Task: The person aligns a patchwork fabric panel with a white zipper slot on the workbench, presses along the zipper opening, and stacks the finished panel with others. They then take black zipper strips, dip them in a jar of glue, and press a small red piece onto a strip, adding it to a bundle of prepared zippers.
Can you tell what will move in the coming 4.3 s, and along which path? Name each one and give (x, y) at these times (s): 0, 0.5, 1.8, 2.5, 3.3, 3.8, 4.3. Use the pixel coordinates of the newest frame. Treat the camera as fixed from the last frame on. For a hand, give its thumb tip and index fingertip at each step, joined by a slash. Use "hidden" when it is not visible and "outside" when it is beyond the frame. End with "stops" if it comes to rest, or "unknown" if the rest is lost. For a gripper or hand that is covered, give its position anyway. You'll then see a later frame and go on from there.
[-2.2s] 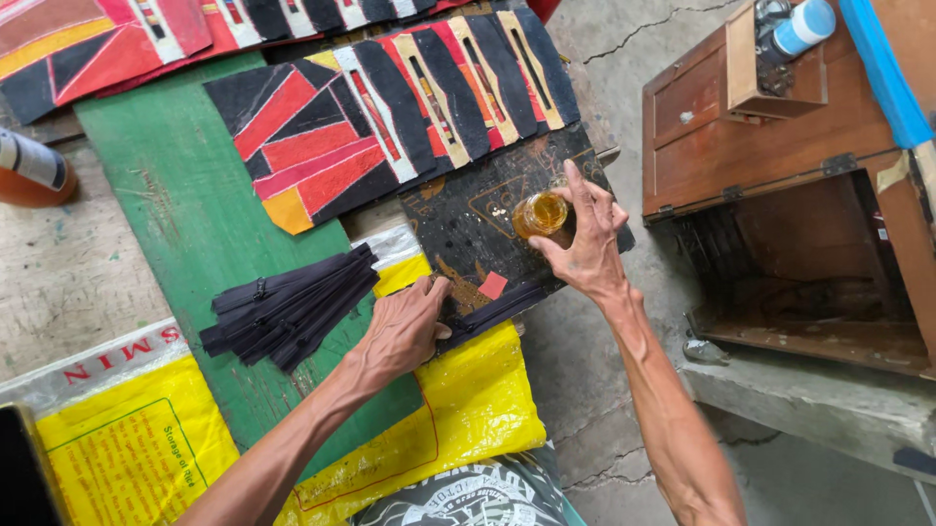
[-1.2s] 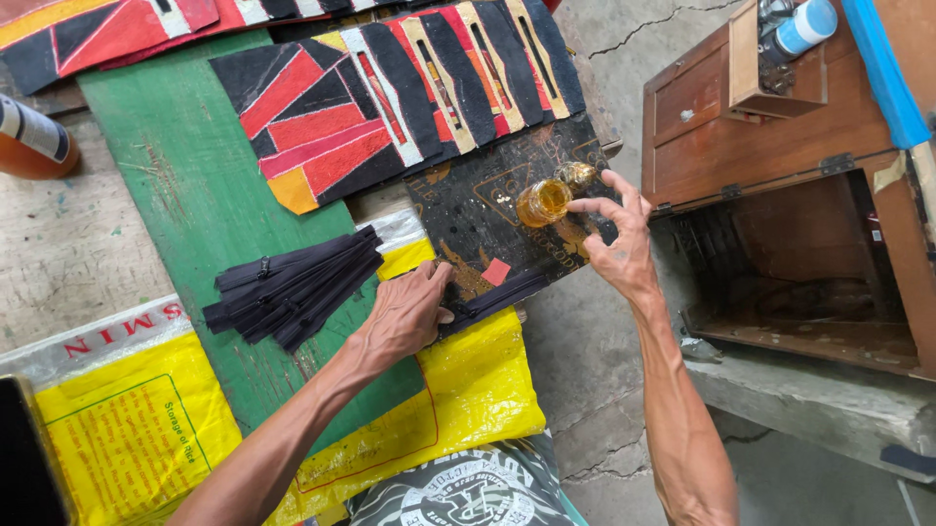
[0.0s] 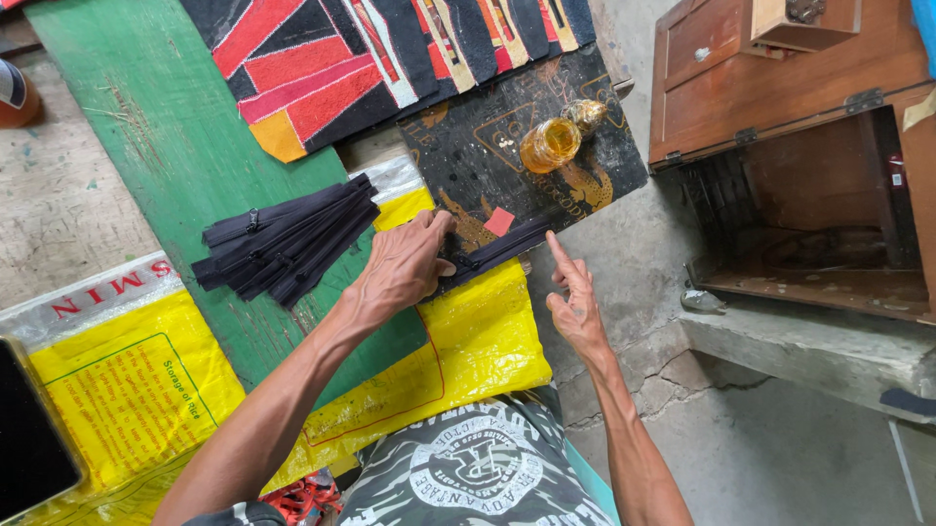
right hand: (555, 302)/(550, 238) (538, 316)/(504, 261) (585, 280)/(554, 230) (580, 275)/(544, 229) (602, 199)/(574, 168) (588, 167)/(559, 146) (622, 193)/(590, 176)

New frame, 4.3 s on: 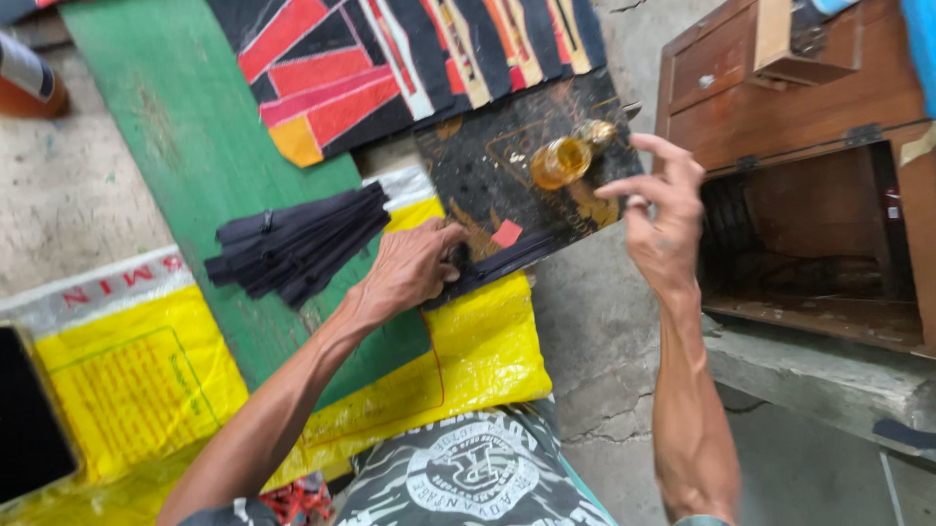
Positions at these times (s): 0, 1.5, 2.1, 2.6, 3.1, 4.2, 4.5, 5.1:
left hand: (453, 276)/(463, 238) (446, 276)/(457, 238) (446, 276)/(455, 240) (446, 274)/(456, 238) (446, 278)/(458, 238) (446, 279)/(452, 258) (447, 277)/(450, 260) (439, 290)/(448, 278)
right hand: (629, 214)/(598, 196) (506, 332)/(482, 282) (516, 326)/(492, 277) (494, 340)/(463, 288) (496, 339)/(464, 288) (492, 341)/(464, 290) (496, 340)/(469, 288) (520, 311)/(500, 279)

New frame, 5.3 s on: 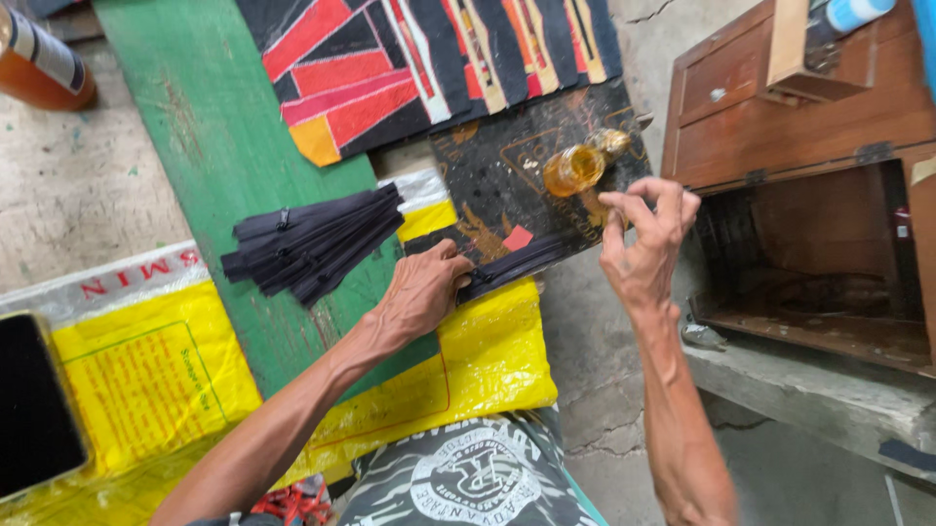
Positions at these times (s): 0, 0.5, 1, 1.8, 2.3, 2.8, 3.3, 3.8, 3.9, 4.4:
left hand: (460, 282)/(464, 274) (462, 280)/(464, 271) (460, 280)/(460, 272) (460, 282)/(461, 274) (452, 299)/(454, 286) (460, 294)/(466, 277) (461, 246)/(470, 213) (468, 291)/(470, 274) (468, 292)/(470, 275) (462, 302)/(510, 277)
right hand: (606, 223)/(597, 204) (617, 187)/(598, 182) (519, 346)/(513, 278) (508, 342)/(474, 292) (518, 300)/(503, 245) (508, 278)/(496, 232) (528, 262)/(564, 197) (538, 263)/(574, 223) (537, 262)/(573, 223) (547, 259)/(584, 217)

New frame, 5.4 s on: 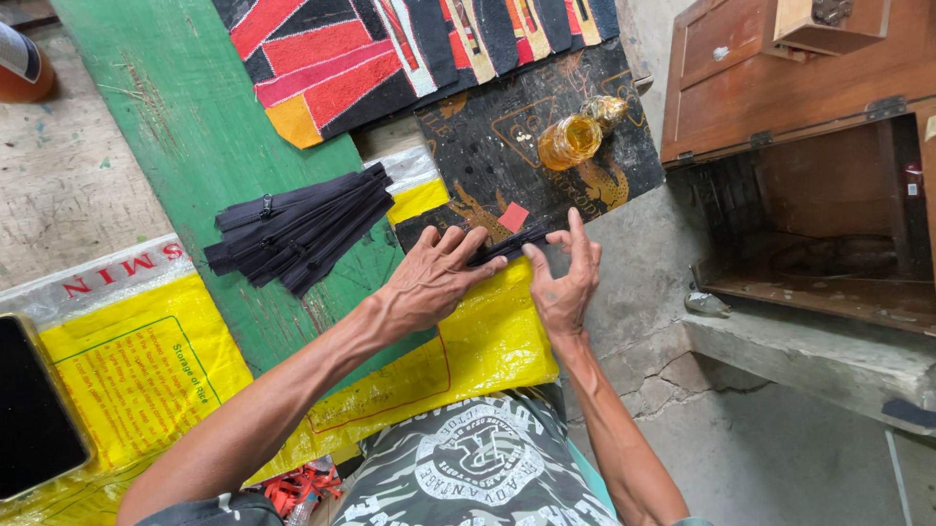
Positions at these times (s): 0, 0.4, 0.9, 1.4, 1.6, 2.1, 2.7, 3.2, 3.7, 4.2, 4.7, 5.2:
black zipper strip: (505, 248) (505, 245) (501, 247) (500, 242) (500, 242) (497, 249) (494, 254) (492, 257) stops
left hand: (464, 285)/(504, 260) (465, 281)/(503, 256) (462, 281)/(507, 254) (465, 278)/(507, 251) (464, 277)/(506, 250) (462, 278)/(507, 252) (456, 278)/(507, 235) (462, 280)/(491, 215) (455, 273)/(477, 199) (438, 257)/(456, 187) (435, 269)/(454, 187) (437, 268)/(452, 187)
right hand: (527, 249)/(571, 209) (519, 247)/(575, 203) (594, 236)/(617, 195) (587, 173)/(576, 143) (588, 172)/(576, 147) (613, 189)/(602, 142) (554, 300)/(555, 249) (542, 311)/(550, 243) (533, 323)/(516, 259) (508, 329)/(470, 282) (499, 329)/(461, 286) (495, 326)/(461, 283)

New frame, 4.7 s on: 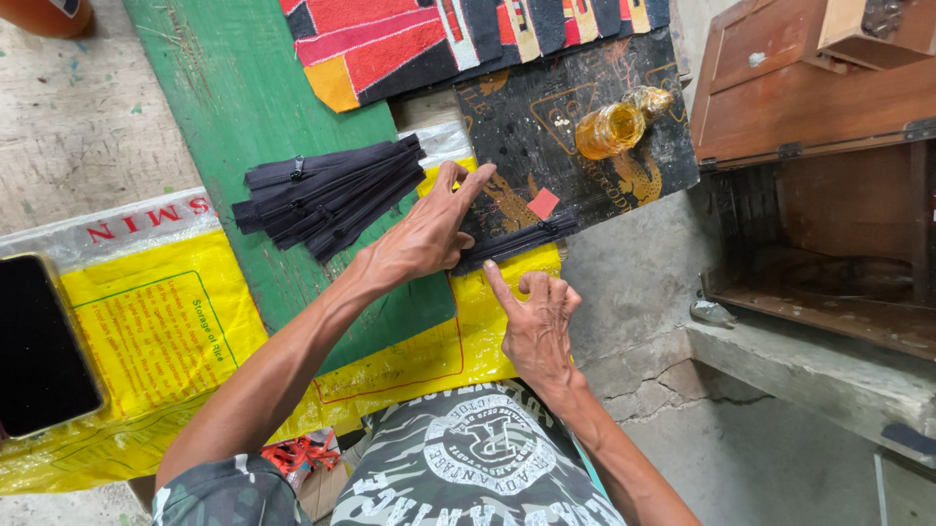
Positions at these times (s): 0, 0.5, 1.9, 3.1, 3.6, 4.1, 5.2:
right hand: (519, 315)/(487, 268) (516, 311)/(487, 266) (529, 304)/(506, 263) (660, 179)/(635, 162) (596, 260)/(575, 224) (597, 267)/(576, 220) (605, 269)/(578, 223)

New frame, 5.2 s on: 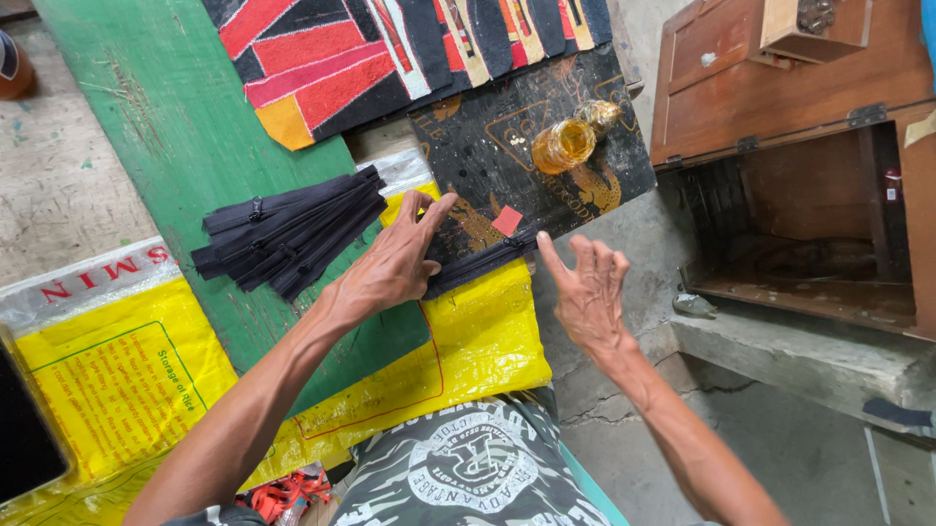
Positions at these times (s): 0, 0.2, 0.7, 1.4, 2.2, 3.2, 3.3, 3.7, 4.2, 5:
black zipper strip: (483, 263) (482, 264) (483, 263) (483, 263) (481, 261) (505, 240) (509, 234) (462, 136) outside outside
left hand: (433, 273)/(451, 195) (434, 273)/(450, 195) (434, 274)/(452, 196) (434, 274)/(452, 196) (430, 274)/(449, 193) (519, 252)/(515, 245) (523, 250)/(518, 243) (474, 133)/(462, 134) outside (333, 196)/(323, 178)
right hand: (574, 280)/(543, 238) (575, 281)/(544, 239) (564, 295)/(541, 239) (544, 307)/(515, 259) (501, 322)/(477, 277) (455, 376)/(439, 312) (463, 371)/(444, 322) (506, 325)/(493, 287) (510, 307)/(500, 273) (475, 266)/(460, 220)

